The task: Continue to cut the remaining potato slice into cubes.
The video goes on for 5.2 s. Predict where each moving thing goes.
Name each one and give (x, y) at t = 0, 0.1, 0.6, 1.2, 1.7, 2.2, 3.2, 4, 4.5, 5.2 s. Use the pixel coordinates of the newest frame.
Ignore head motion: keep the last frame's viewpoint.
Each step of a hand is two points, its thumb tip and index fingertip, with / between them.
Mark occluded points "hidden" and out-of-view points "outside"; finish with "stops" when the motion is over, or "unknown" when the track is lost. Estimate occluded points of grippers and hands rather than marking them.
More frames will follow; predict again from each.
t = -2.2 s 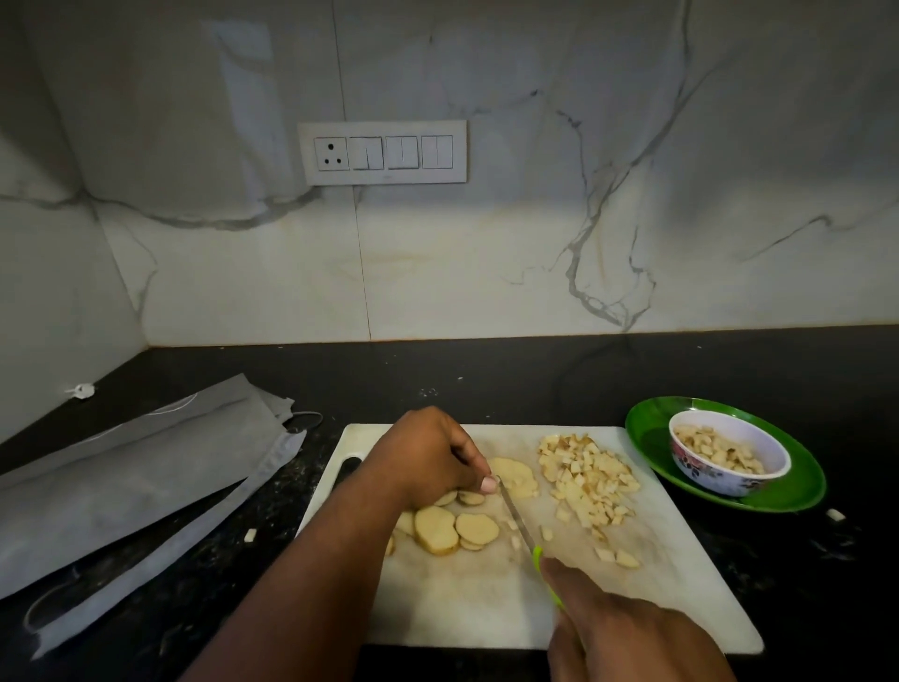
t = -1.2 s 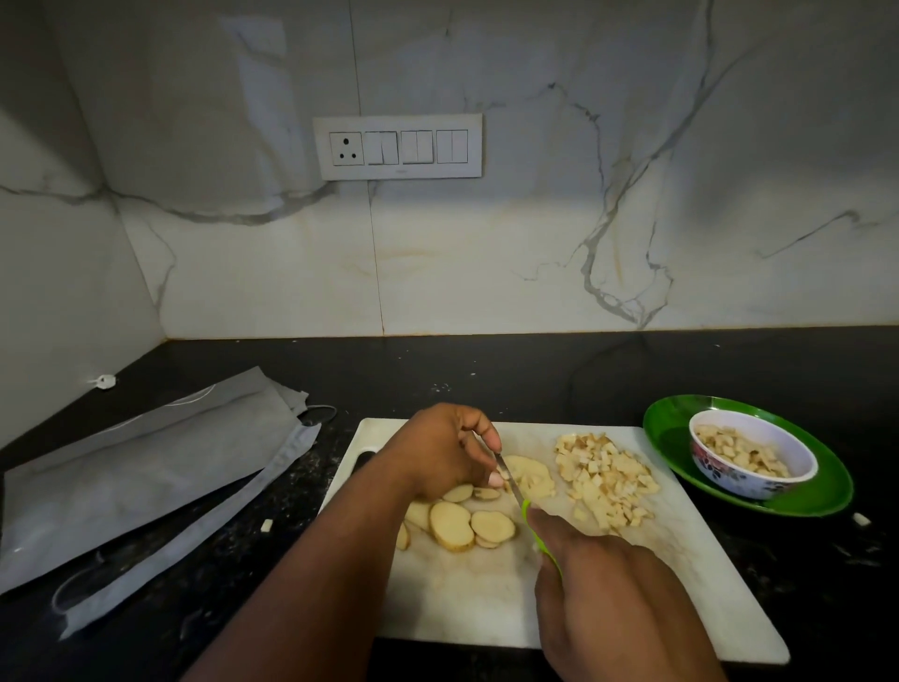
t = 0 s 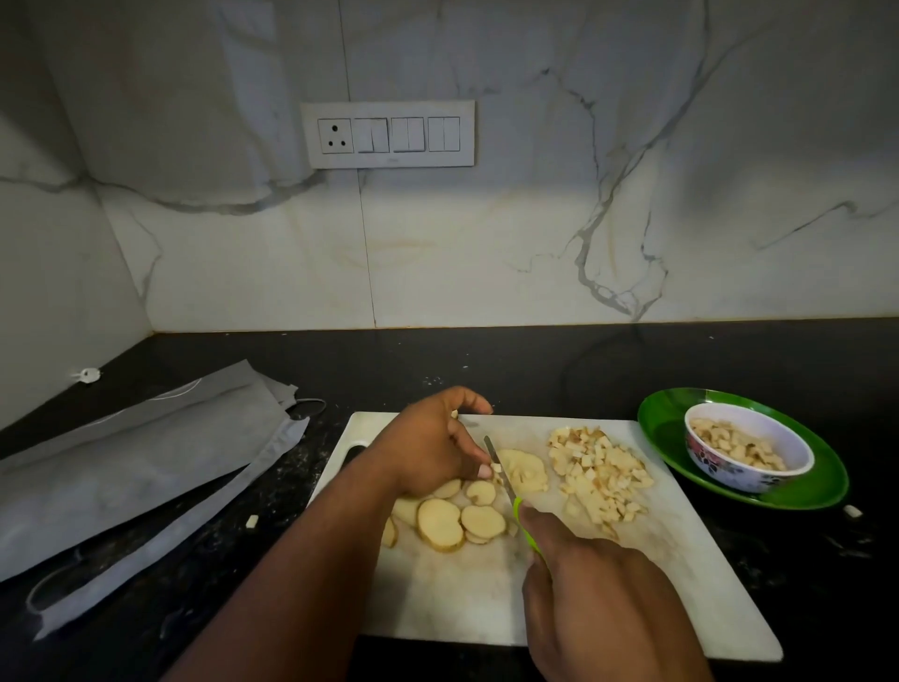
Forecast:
green-handled knife: (517, 505) (519, 507) (527, 520) (535, 514) (535, 510) (555, 502) (533, 523) (543, 463) (502, 424) (503, 441)
clump of finely cut potato: (524, 471) (524, 471) (524, 471) (524, 471) (524, 471) (524, 471) (552, 483) hidden hidden hidden
left hand: (487, 473)/(490, 416) (489, 474)/(491, 417) (491, 467)/(501, 426) (516, 456)/(513, 430) (511, 483)/(511, 436) (504, 475)/(506, 410) (473, 410)/(486, 388) (455, 391)/(477, 379) (418, 394)/(407, 367) (422, 397)/(442, 384)
right hand: (516, 546)/(510, 466) (519, 551)/(511, 467) (529, 552)/(522, 471) (539, 540)/(540, 454) (543, 530)/(546, 447) (554, 530)/(553, 452) (539, 592)/(519, 531) (557, 477)/(541, 421) (527, 428)/(517, 380) (509, 458)/(487, 394)

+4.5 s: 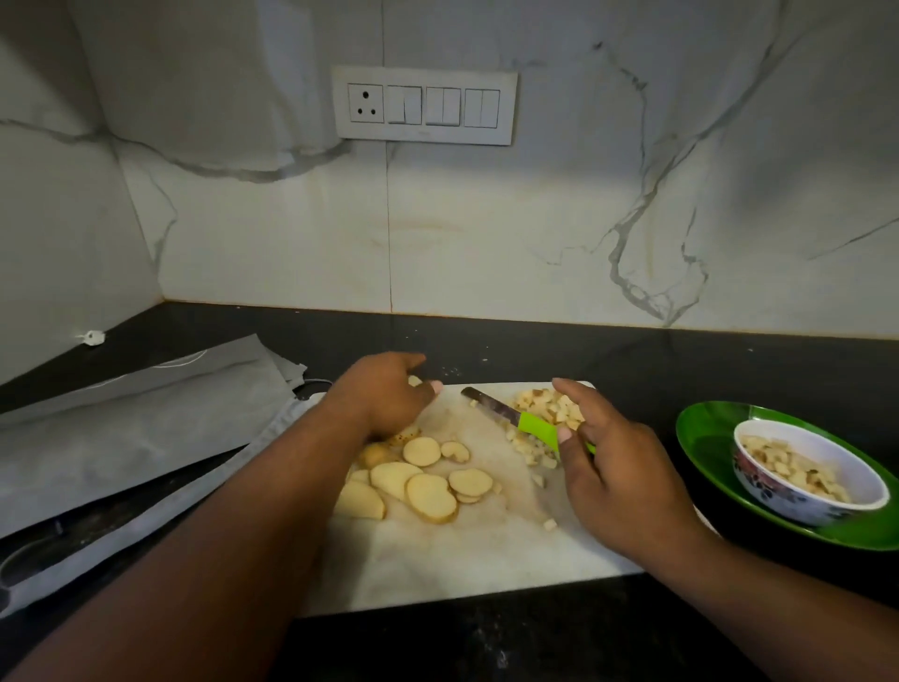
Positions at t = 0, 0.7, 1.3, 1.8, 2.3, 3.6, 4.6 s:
green-handled knife: (528, 423) (528, 441) (538, 431) (561, 438) (530, 413) (576, 403) (550, 392)
large oval potato slice: (431, 496) (431, 496) (458, 440) (482, 392) (495, 402) (508, 400) (511, 400)
left hand: (435, 383)/(424, 355) (440, 387)/(461, 375) (479, 370)/(499, 366) (488, 364)/(471, 360) (488, 412)/(487, 375) (498, 396)/(487, 386) (501, 397)/(489, 391)
right hand: (557, 429)/(548, 376) (534, 461)/(513, 388) (535, 452)/(522, 382) (561, 452)/(543, 405) (535, 437)/(520, 412) (584, 416)/(579, 398) (559, 409)/(552, 391)

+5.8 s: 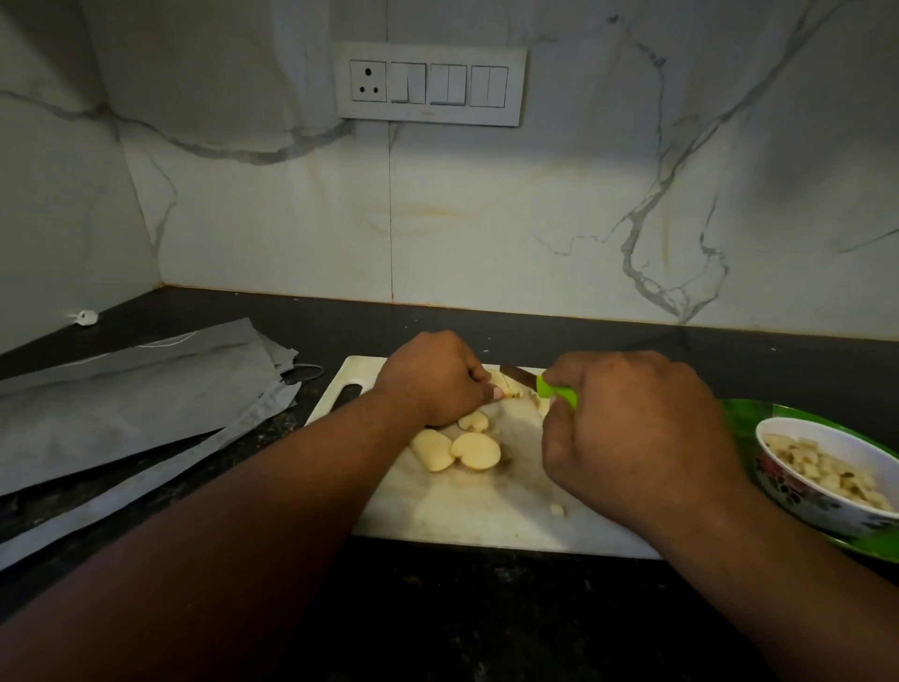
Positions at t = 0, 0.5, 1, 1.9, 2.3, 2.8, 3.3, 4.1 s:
green-handled knife: (545, 387) (541, 410) (533, 381) (520, 386) (554, 395) (519, 396) (508, 384) (507, 390)
left hand: (499, 387)/(488, 380) (498, 386)/(487, 380) (491, 385)/(486, 378) (491, 388)/(485, 385) (494, 389)/(484, 385) (491, 388)/(484, 383) (479, 385)/(478, 379) (480, 386)/(476, 382)
right hand: (547, 395)/(542, 371) (537, 418)/(530, 395) (541, 388)/(530, 369) (525, 392)/(515, 376) (563, 413)/(562, 409) (520, 406)/(517, 402) (513, 392)/(507, 386) (511, 402)/(506, 397)

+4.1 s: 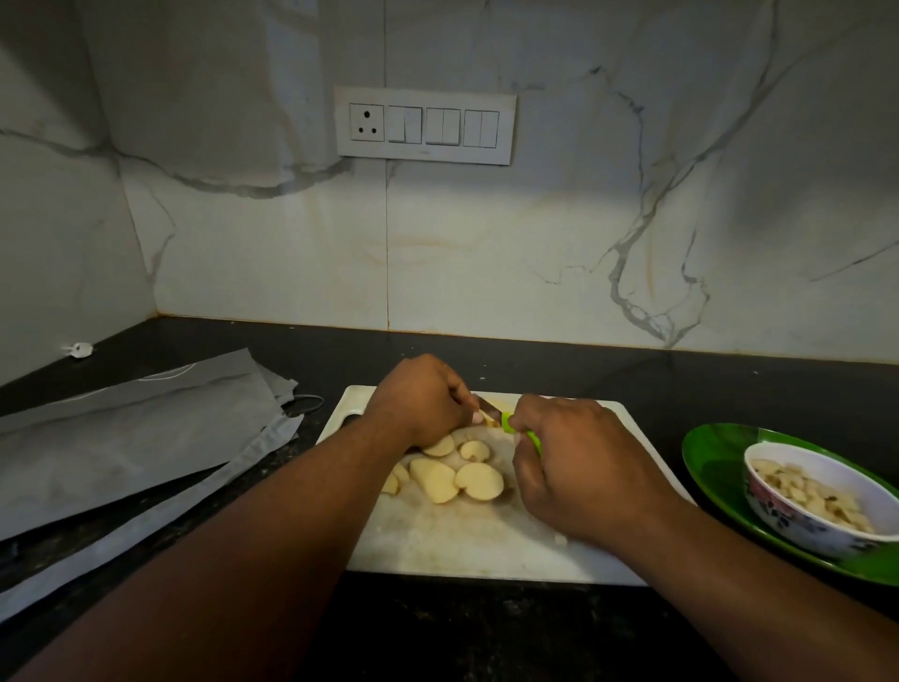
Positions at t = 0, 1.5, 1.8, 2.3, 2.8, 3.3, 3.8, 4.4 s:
green-handled knife: (508, 422) (558, 422) (592, 390) (584, 397) (583, 397) (580, 398) (572, 420) (603, 396)
large oval potato slice: (486, 416) (499, 411) (506, 411) (508, 421) (512, 421) (487, 416) (508, 425) (516, 432)
left hand: (479, 415)/(475, 411) (483, 412)/(480, 414) (517, 426)/(508, 387) (525, 427)/(523, 407) (535, 425)/(522, 417) (447, 406)/(488, 391) (485, 425)/(499, 398) (516, 437)/(530, 415)
right hand: (513, 434)/(508, 428) (576, 436)/(565, 433) (612, 389)/(603, 394) (614, 390)/(598, 388) (614, 387)/(598, 387) (615, 390)/(599, 387) (586, 418)/(580, 425) (627, 386)/(618, 397)

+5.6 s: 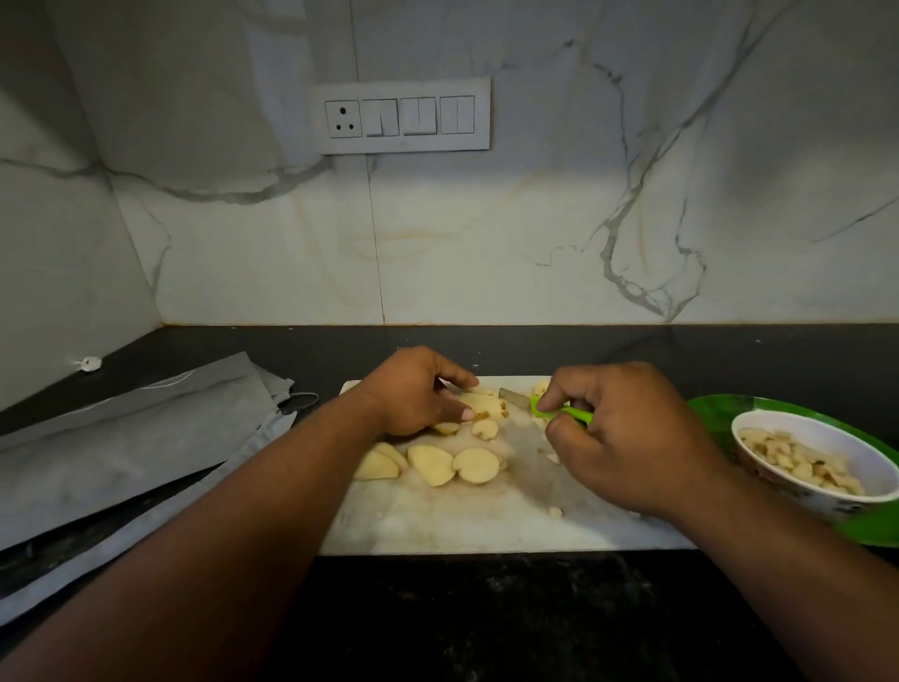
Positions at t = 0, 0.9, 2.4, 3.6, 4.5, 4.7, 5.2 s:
green-handled knife: (538, 406) (528, 421) (507, 419) (546, 435) (530, 440) (522, 403) (508, 436)
left hand: (473, 412)/(478, 381) (479, 409)/(479, 378) (485, 405)/(481, 410) (481, 405)/(481, 399) stops
right hand: (549, 417)/(539, 416) (531, 448)/(515, 419) (512, 452)/(504, 428) (557, 448)/(527, 416) (536, 459)/(516, 425) (532, 423)/(509, 392) (514, 460)/(498, 430)

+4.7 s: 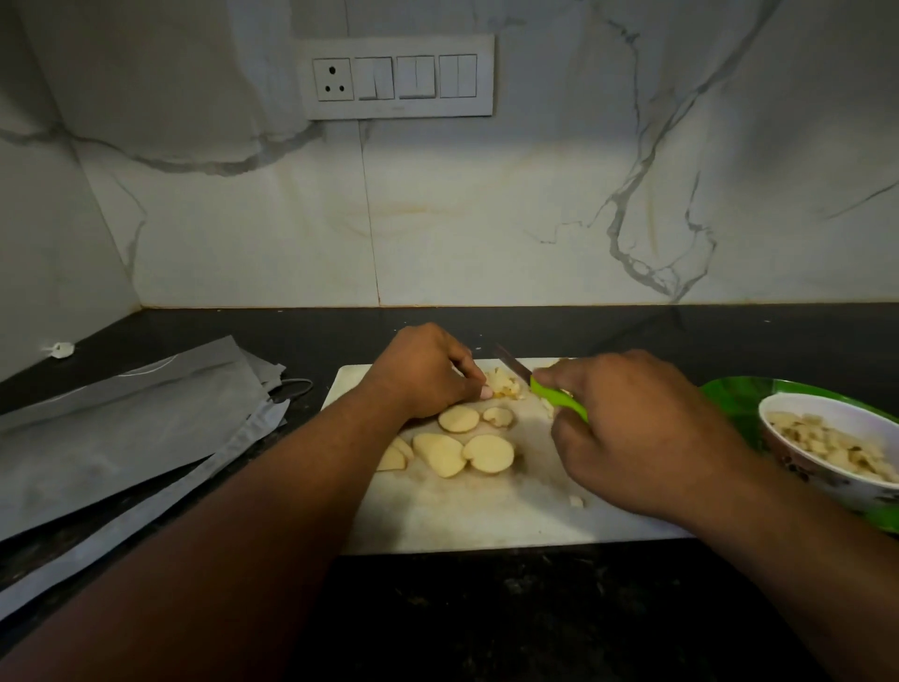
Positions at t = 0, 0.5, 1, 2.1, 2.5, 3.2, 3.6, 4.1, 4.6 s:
green-handled knife: (539, 388) (524, 424) (516, 388) (497, 408) (532, 402) (493, 410) (519, 401) (532, 402) (547, 404)
left hand: (488, 389)/(484, 381) (483, 387)/(484, 383) (475, 387)/(474, 383) (472, 384)/(472, 377) (474, 384)/(474, 379) (455, 350)/(450, 331) (458, 355)/(467, 354) (480, 379)/(481, 378) (512, 422)/(510, 403)
right hand: (552, 410)/(524, 376) (533, 451)/(512, 418) (526, 407)/(499, 368) (504, 423)/(479, 381) (540, 421)/(513, 379) (488, 425)/(467, 371) (517, 412)/(498, 352) (533, 416)/(508, 362) (546, 415)/(523, 365)

